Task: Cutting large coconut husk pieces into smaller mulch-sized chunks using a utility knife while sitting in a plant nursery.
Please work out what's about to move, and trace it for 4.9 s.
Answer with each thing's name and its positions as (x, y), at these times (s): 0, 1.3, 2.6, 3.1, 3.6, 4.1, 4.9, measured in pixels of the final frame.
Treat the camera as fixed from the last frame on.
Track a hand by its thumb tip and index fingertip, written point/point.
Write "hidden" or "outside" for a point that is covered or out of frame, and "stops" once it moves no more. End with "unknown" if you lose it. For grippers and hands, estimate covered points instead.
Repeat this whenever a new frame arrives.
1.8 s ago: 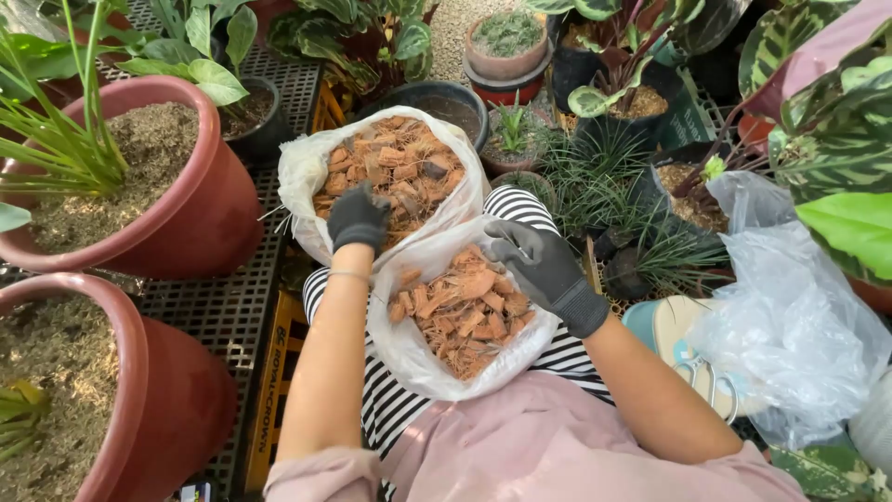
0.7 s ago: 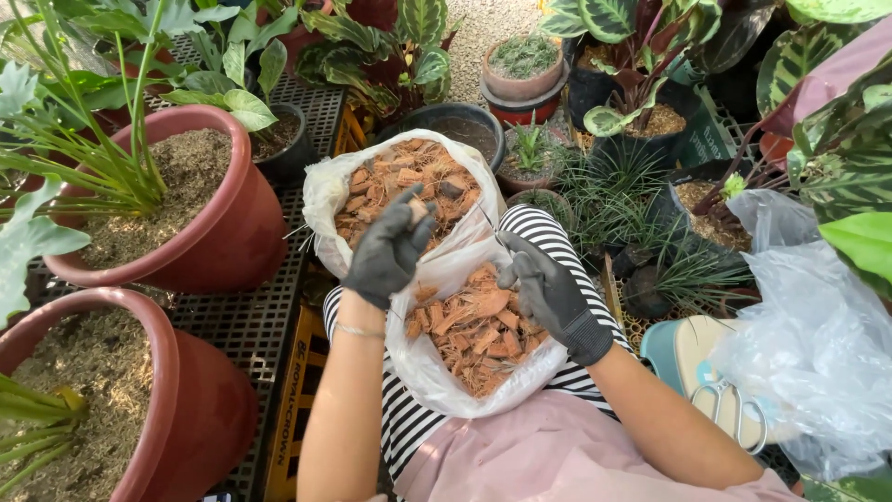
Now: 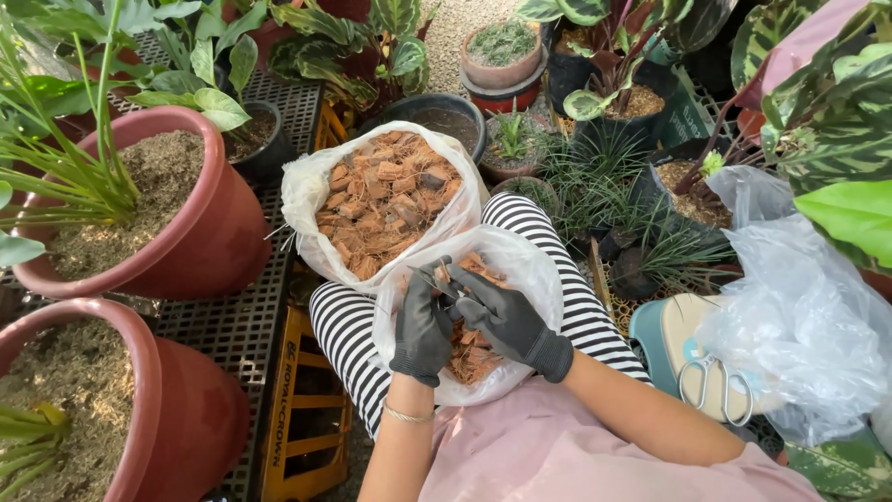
small coconut husk piece: (440, 276) (435, 282) (441, 287) (441, 292) (431, 291) (421, 290) (443, 292)
left hand: (434, 268)/(444, 257) (405, 274)/(442, 259) (410, 271)/(437, 259) (441, 309)/(435, 271) (407, 272)/(428, 275) (388, 273)/(429, 260) (422, 274)/(445, 255)
right hand: (464, 300)/(459, 266) (463, 307)/(456, 274) (460, 307)/(458, 278) (457, 309)/(450, 269) (466, 302)/(457, 281) (474, 315)/(468, 276) (462, 310)/(455, 277)

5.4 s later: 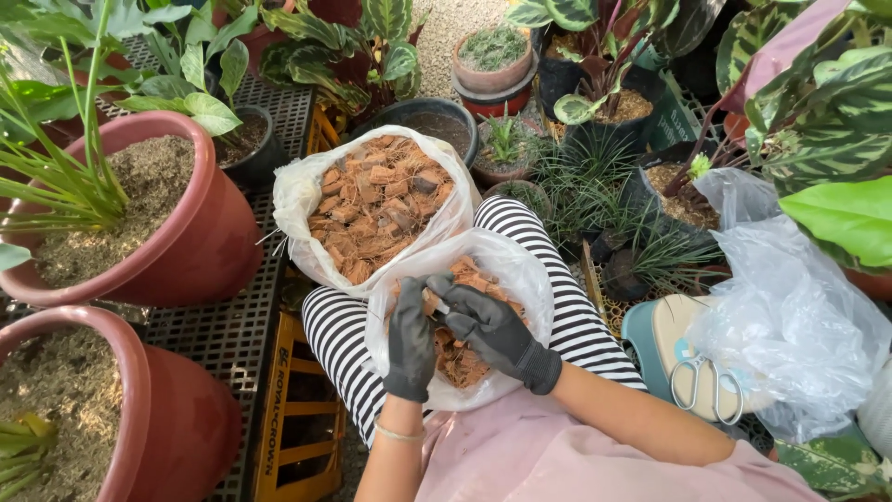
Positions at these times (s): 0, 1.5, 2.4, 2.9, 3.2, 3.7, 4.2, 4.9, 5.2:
left hand: (416, 273)/(437, 266) (399, 277)/(441, 282) (391, 278)/(434, 282) (413, 291)/(434, 271) (416, 296)/(432, 273) (415, 292)/(433, 264) (408, 292)/(417, 262) (417, 286)/(439, 278) (408, 282)/(423, 260)

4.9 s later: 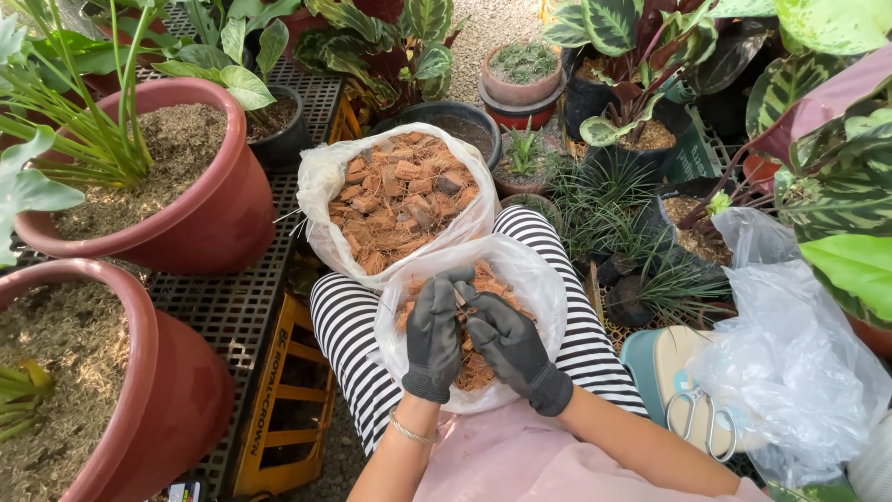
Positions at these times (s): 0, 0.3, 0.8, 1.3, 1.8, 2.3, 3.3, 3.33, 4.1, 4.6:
small coconut husk piece: (459, 297) (458, 296) (458, 302) (468, 301) (429, 310) (445, 304) (449, 306) (449, 306) (469, 297) hidden
left hand: (451, 280)/(472, 276) (441, 275)/(455, 256) (441, 280)/(463, 295) (445, 276)/(462, 291) (405, 280)/(443, 290) (444, 306)/(438, 275) (432, 277)/(437, 280) (432, 277)/(439, 282) (463, 289)/(474, 289) (461, 296)/(471, 308)

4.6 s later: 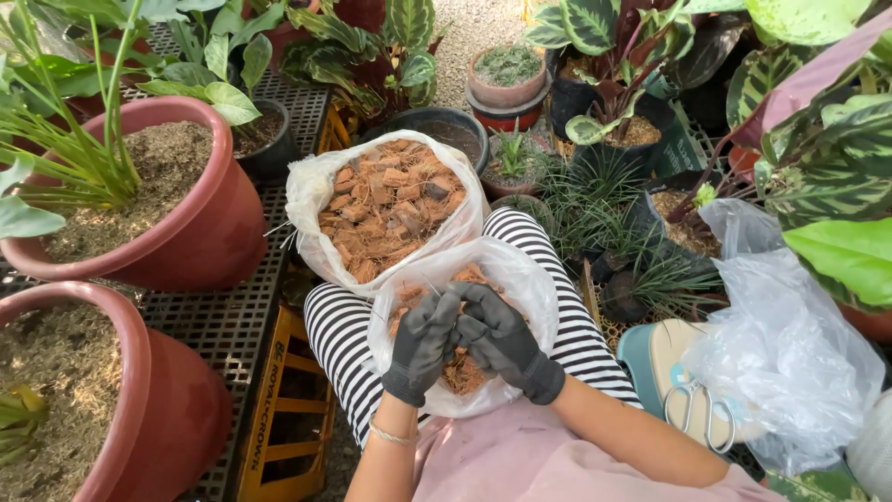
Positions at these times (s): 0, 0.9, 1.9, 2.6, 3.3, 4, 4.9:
orange-handled cutting tool: hidden (495, 323) (518, 318) (508, 316) (500, 319) (491, 302) (461, 314)
left hand: (449, 298)/(460, 309) (443, 264)/(445, 255) (433, 189)/(433, 172) (339, 193)/(347, 188) (340, 218)/(350, 227) (472, 289)/(429, 247) (431, 274)/(439, 258)
right hand: (465, 314)/(453, 290) (489, 289)/(488, 283) (510, 290)/(489, 285) (500, 289)/(477, 286) (490, 294)/(469, 289) (498, 287)/(484, 274) (472, 311)/(461, 283)

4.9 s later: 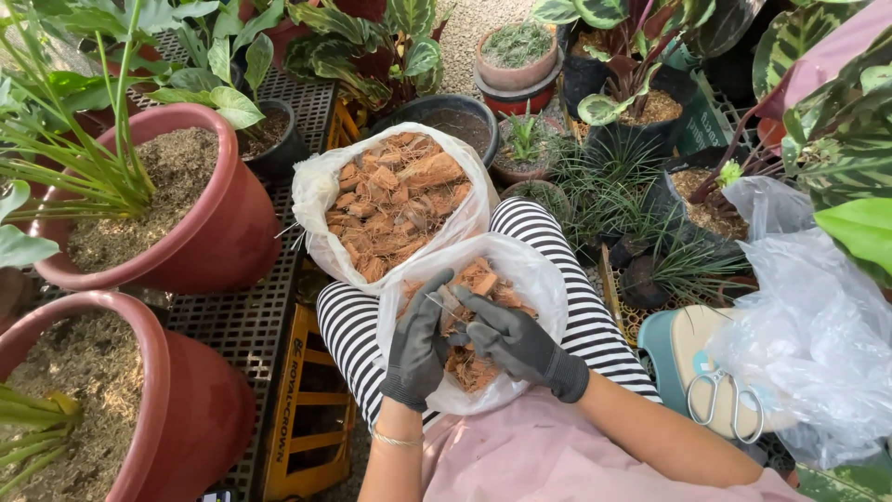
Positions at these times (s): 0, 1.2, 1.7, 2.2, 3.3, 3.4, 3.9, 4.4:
left hand: (428, 290)/(438, 271) (428, 298)/(438, 284) (431, 293)/(441, 297) (447, 334)/(441, 288) (440, 316)/(441, 291) (428, 293)/(444, 304) (442, 286)/(445, 311) (425, 307)/(433, 292)
right hand: (473, 326)/(463, 295) (468, 328)/(463, 304) (465, 320)/(456, 303) (470, 323)/(460, 291) (469, 328)/(461, 300) (467, 327)/(459, 299) (467, 326)/(466, 308) (478, 315)/(467, 319)

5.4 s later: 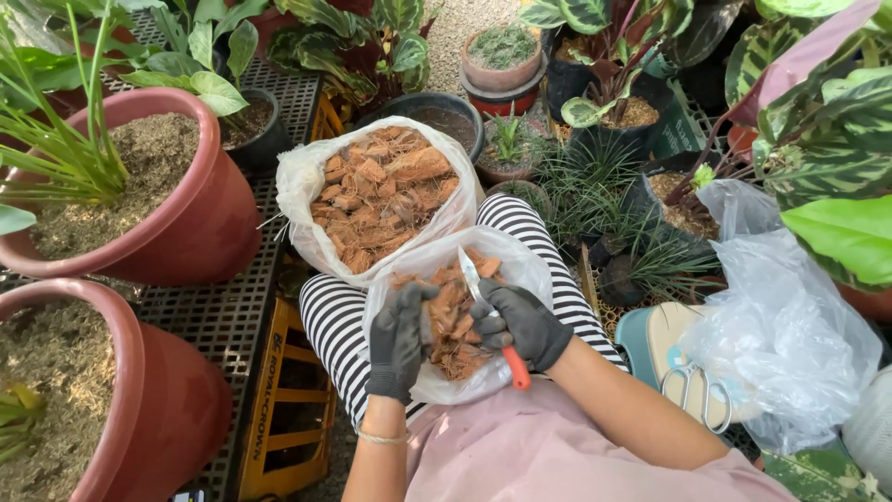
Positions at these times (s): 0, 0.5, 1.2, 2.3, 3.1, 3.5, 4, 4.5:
orange-handled cutting tool: (484, 301) (454, 306) (447, 314) (447, 316) hidden hidden hidden hidden
fibrous coconut husk piece: (429, 314) (429, 296) (437, 294) (446, 295) (443, 293) (442, 296) (447, 303) (450, 299)
left hand: (413, 290)/(436, 293) (407, 273)/(424, 264) (415, 267)/(434, 265) (428, 278)/(439, 268) (411, 274)/(436, 266) (430, 299)/(433, 274) (428, 274)/(418, 266) (429, 273)/(434, 278)
right hand: (469, 281)/(465, 312) (466, 307)/(455, 298) (459, 309)/(451, 282) (456, 310)/(447, 289) (459, 312)/(453, 273) (460, 312)/(449, 275) (461, 311)/(450, 285) (460, 301)/(452, 283)

